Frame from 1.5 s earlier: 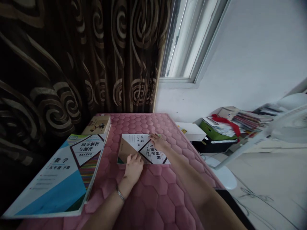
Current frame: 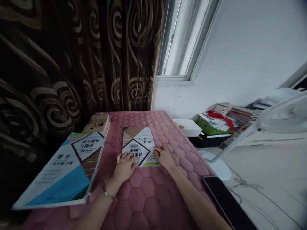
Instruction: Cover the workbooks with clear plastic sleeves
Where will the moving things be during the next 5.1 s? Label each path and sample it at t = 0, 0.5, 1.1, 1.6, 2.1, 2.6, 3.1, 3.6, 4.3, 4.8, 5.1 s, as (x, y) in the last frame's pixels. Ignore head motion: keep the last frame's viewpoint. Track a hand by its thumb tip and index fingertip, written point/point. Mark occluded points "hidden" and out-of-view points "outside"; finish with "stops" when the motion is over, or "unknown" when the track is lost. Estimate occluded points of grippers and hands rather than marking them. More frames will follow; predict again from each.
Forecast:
white and tan Chinese workbook: (140, 146) (139, 146) (139, 146) (139, 147) (139, 146) (139, 146) (139, 144) (145, 148) (143, 143) stops
left hand: (134, 162)/(136, 159) (133, 167)/(136, 160) (122, 167)/(126, 163) (134, 168)/(138, 166) (121, 167)/(127, 165) (120, 167)/(126, 166) (132, 164)/(138, 163) (121, 149)/(128, 149) (122, 148)/(123, 145) (136, 157)/(139, 158) (131, 157)/(133, 157)
right hand: (156, 152)/(153, 150) (141, 167)/(140, 165) (160, 165)/(156, 163) (139, 169)/(139, 165) (156, 165)/(152, 162) (162, 166)/(152, 163) (155, 150)/(154, 147) unknown

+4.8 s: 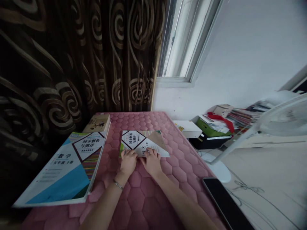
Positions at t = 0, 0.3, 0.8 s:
left hand: (137, 157)/(139, 158) (131, 157)/(133, 158) (118, 157)/(120, 158)
right hand: (143, 156)/(145, 154) (149, 156)/(149, 156) (167, 157)/(165, 156)

